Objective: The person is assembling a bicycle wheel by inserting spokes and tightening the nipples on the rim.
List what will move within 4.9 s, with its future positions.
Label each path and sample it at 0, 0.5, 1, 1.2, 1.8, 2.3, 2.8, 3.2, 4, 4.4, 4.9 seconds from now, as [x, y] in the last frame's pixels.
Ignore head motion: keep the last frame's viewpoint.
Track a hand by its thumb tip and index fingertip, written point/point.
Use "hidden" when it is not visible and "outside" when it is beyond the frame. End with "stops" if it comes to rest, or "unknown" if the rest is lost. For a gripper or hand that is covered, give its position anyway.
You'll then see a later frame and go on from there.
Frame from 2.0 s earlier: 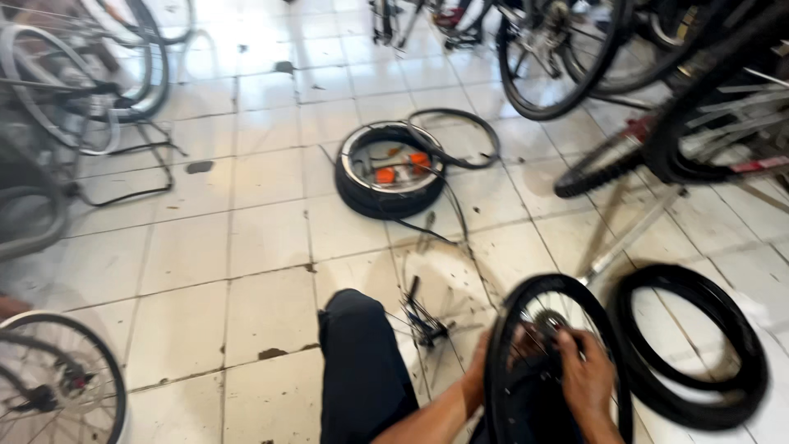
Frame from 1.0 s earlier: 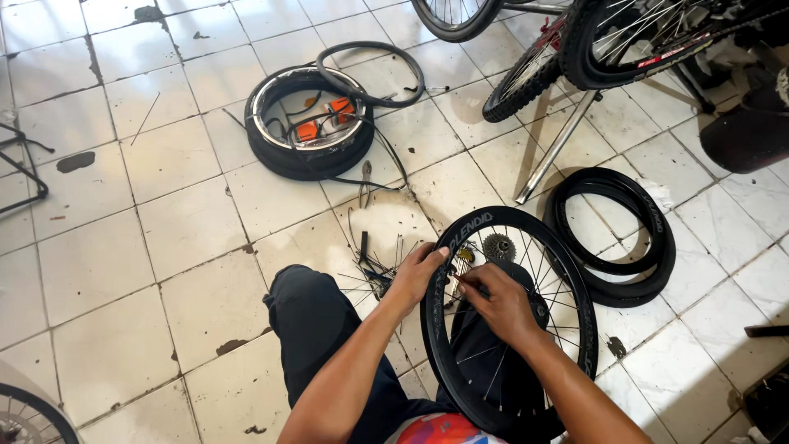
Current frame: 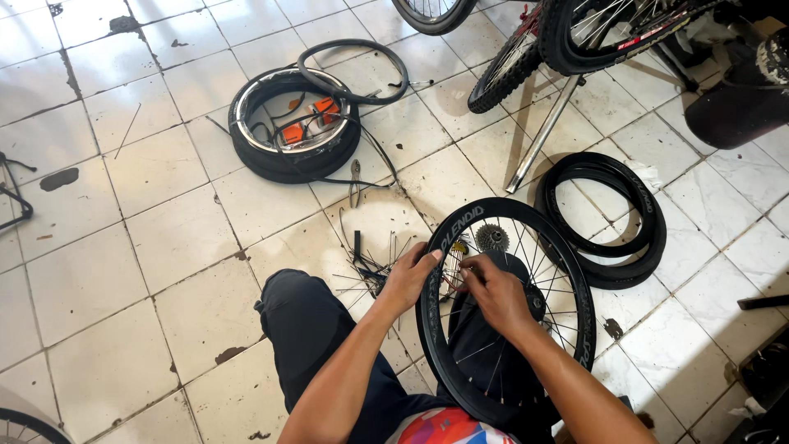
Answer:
small metal spoke wrench: [465, 270] [444, 301] [463, 270] [455, 273] [449, 273] [446, 274] [450, 273] [457, 273] [450, 273] [459, 273] [458, 266]
left hand: [436, 249]/[437, 251] [433, 245]/[437, 244] [428, 253]/[430, 250] [430, 251]/[431, 248] [436, 270]/[426, 252] [438, 264]/[425, 251] [436, 265]/[430, 248] [433, 266]/[432, 255] [439, 269]/[440, 262] [434, 260]/[436, 258] [428, 260]/[432, 258]
right hand: [463, 274]/[459, 265] [444, 324]/[445, 300] [456, 285]/[463, 263] [452, 285]/[454, 266] [446, 287]/[453, 273] [447, 277]/[460, 275] [449, 282]/[460, 273] [458, 281]/[469, 269] [455, 269]/[458, 280] [465, 270]/[468, 264] [466, 270]/[469, 264]

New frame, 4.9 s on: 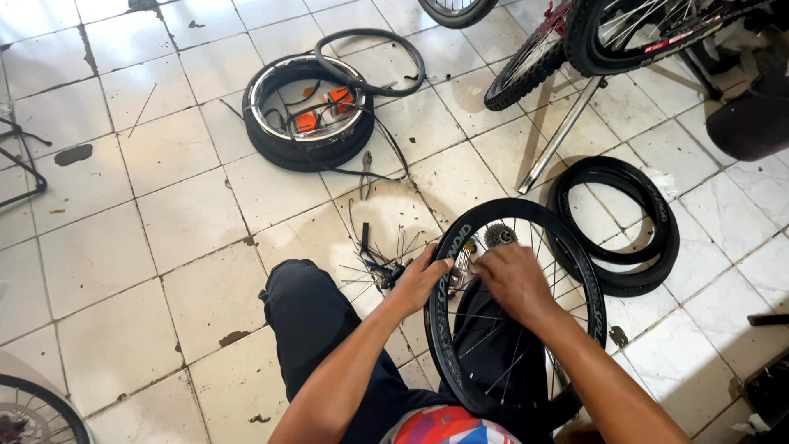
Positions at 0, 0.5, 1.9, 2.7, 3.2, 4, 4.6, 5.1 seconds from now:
black spoked bicycle wheel: [515, 313] [514, 311] [511, 282] [510, 284] [507, 290] [504, 287] [520, 316] [518, 314]
left hand: [440, 258]/[444, 255] [448, 259]/[452, 255] [450, 261]/[440, 243] [450, 263]/[448, 259] [453, 274]/[451, 259] [447, 270]/[449, 265] [453, 267]/[455, 262] [445, 262]/[447, 258]

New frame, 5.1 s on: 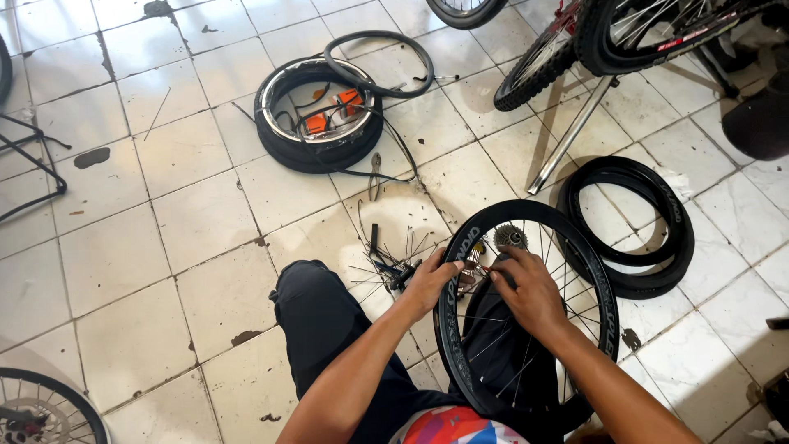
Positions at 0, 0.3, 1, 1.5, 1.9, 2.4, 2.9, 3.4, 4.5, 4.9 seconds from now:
small metal spoke wrench: [482, 270] [477, 272] [476, 277] [466, 281] [472, 275] [467, 278] [478, 276] [480, 276] [479, 280] [471, 277]
left hand: [452, 264]/[455, 260] [463, 263]/[464, 258] [462, 268]/[462, 265] [453, 276]/[459, 267] [445, 269]/[447, 261] [462, 281]/[461, 270] [463, 273]/[450, 254] [464, 278]/[473, 268] [469, 280]/[461, 257] [457, 270]/[461, 270]
right hand: [493, 274]/[493, 269] [481, 282]/[481, 275] [484, 286]/[488, 279] [476, 274]/[480, 285] [478, 289]/[486, 277] [476, 291]/[482, 281] [483, 288]/[491, 263] [489, 284]/[487, 271] [482, 272]/[484, 279] [476, 285]/[482, 272]

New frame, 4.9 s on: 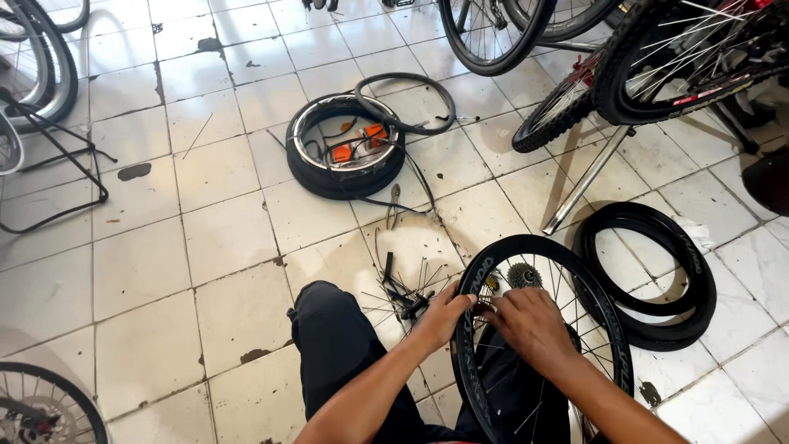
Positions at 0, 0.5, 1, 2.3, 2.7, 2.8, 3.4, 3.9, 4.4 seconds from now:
right hand: [489, 315]/[496, 301] [498, 315]/[497, 311] [498, 309]/[521, 283] [495, 310]/[497, 309] [491, 316]/[490, 292] [491, 314]/[491, 293] [493, 315]/[493, 300] [506, 312]/[525, 288] [505, 305]/[516, 301]

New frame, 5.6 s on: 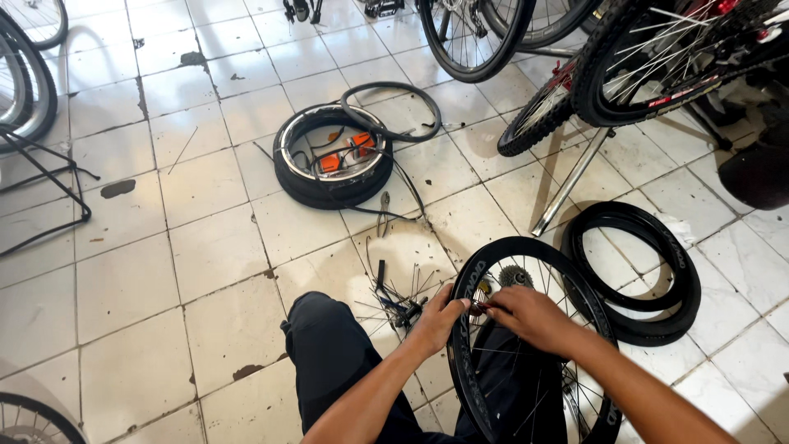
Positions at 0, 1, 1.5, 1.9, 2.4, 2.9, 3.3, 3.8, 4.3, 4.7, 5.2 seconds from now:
small metal spoke wrench: [482, 306] [480, 303] [477, 305] [479, 302] [473, 304] hidden hidden hidden [499, 315] [490, 312] [488, 311]
left hand: [467, 300]/[469, 297] [462, 300]/[460, 290] [468, 301]/[459, 290] [458, 300]/[461, 297] [462, 297]/[466, 291] [459, 298]/[463, 292] [466, 299]/[466, 292] [479, 294]/[459, 282] [445, 308]/[445, 304] [475, 306]/[476, 303] [472, 304]/[470, 304]
right hand: [490, 314]/[491, 309] [487, 323]/[490, 302] [485, 314]/[489, 304] [484, 313]/[489, 298] [475, 318]/[481, 299] [516, 303]/[522, 290] [514, 319]/[516, 295] [511, 319]/[520, 296] [500, 324]/[502, 308] [495, 327]/[501, 304] [492, 323]/[499, 305]

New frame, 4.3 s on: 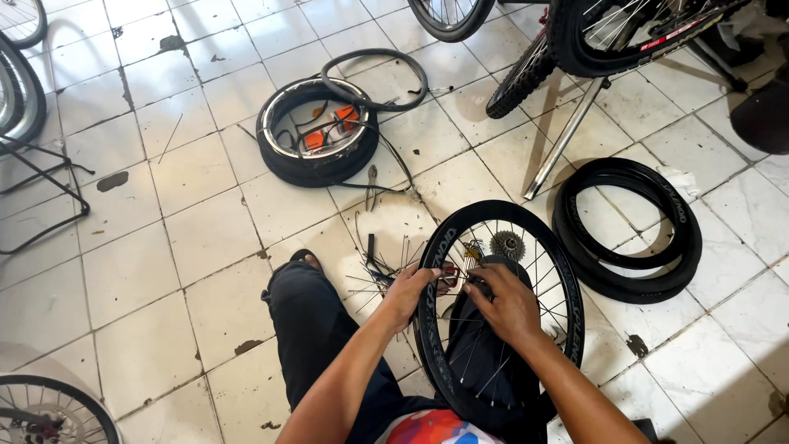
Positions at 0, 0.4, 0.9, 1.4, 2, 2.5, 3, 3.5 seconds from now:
left hand: [420, 276]/[423, 272] [437, 271]/[442, 269] [440, 270]/[441, 271] [443, 281]/[446, 284] [465, 283]/[466, 274] [448, 265]/[443, 271] [457, 282]/[454, 267] [458, 280]/[454, 259]
right hand: [468, 288]/[469, 272] [463, 291]/[467, 268] [459, 288]/[464, 269] [464, 284]/[467, 281] [476, 279]/[487, 259] [471, 284]/[473, 258] [460, 276]/[468, 270] [465, 275]/[460, 263]

